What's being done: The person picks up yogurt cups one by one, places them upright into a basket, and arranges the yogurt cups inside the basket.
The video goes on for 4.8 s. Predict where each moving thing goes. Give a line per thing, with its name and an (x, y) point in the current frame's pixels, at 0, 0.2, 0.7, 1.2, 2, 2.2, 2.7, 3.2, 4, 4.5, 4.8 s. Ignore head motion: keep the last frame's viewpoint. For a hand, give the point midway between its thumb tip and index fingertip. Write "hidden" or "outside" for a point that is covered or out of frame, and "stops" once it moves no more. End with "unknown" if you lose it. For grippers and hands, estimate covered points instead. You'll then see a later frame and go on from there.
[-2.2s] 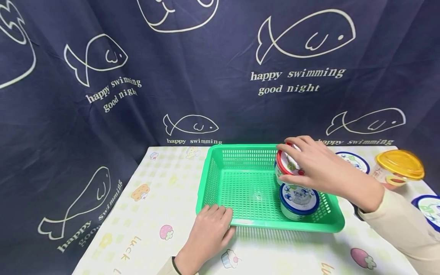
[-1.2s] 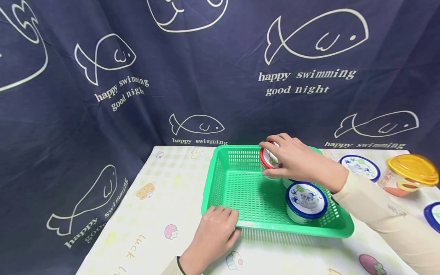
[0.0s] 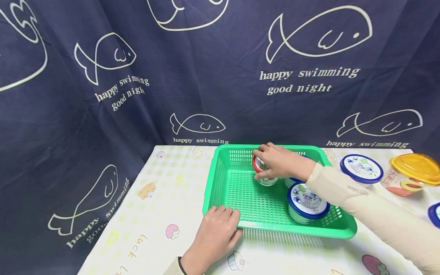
right hand: (258, 168) (256, 169) (256, 171) (259, 167) (278, 171) (279, 171) (292, 173) (307, 175) (331, 177) (342, 182) (349, 184)

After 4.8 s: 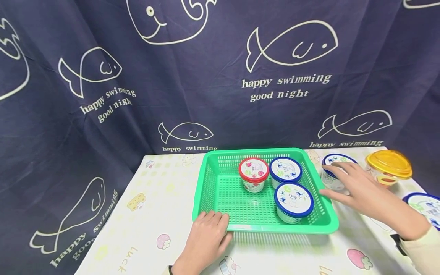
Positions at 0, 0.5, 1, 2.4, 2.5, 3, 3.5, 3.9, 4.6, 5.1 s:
yogurt cup with blue lid: (423, 209) (423, 209) (423, 209) (423, 209) (423, 209) (423, 209) (423, 209) (406, 213) (400, 210) (394, 208)
right hand: (328, 181) (334, 182) (346, 184) (387, 185) (389, 185) (404, 185) (410, 193) (411, 194) (407, 192) (402, 191)

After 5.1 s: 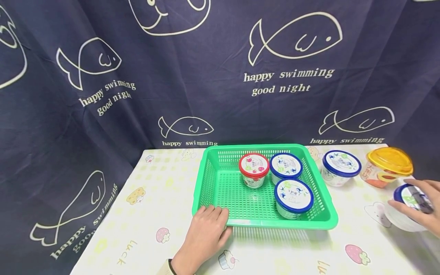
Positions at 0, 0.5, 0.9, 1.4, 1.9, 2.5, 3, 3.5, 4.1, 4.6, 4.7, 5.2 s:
yogurt cup with blue lid: (409, 206) (406, 203) (396, 191) (376, 178) (363, 170) (340, 165) (319, 167) (295, 168) (270, 177) (259, 187) (258, 189) (252, 198)
right hand: (403, 189) (402, 184) (389, 176) (369, 169) (358, 163) (335, 159) (311, 165) (287, 166) (259, 178) (248, 188) (247, 190) (243, 201)

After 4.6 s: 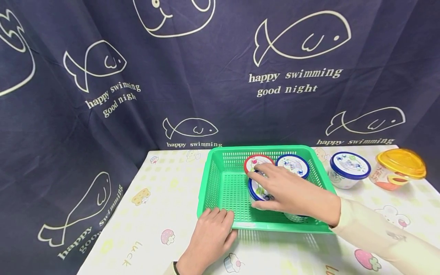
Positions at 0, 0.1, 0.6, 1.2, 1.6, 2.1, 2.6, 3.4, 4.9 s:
yogurt cup with blue lid: (265, 190) (264, 192) (258, 201) stops
right hand: (254, 191) (252, 192) (248, 203) (248, 206) (250, 201) (259, 196) (272, 190) (298, 180) (357, 155)

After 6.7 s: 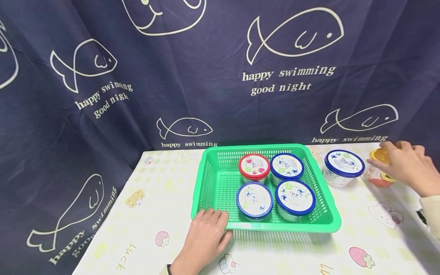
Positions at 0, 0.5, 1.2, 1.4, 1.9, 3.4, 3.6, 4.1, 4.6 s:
yogurt cup with yellow lid: (386, 166) (389, 161) (392, 143) (388, 139) (363, 134) (309, 136) (303, 137) (282, 143) (258, 150)
right hand: (383, 154) (386, 151) (387, 133) (384, 128) (362, 127) (307, 134) (299, 137) (277, 146) (253, 152)

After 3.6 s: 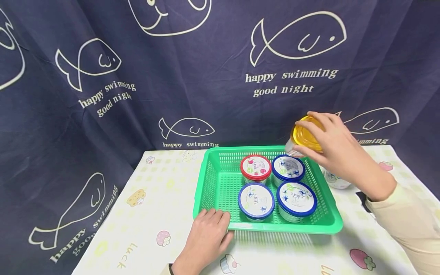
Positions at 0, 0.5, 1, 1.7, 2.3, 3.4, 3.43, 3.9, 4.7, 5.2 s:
yogurt cup with yellow lid: (306, 138) (286, 143) (262, 150) (233, 152) (224, 161) (224, 171) stops
right hand: (302, 138) (280, 147) (255, 153) (226, 157) (217, 166) (218, 173) (218, 173) (234, 169) (264, 164) (288, 156)

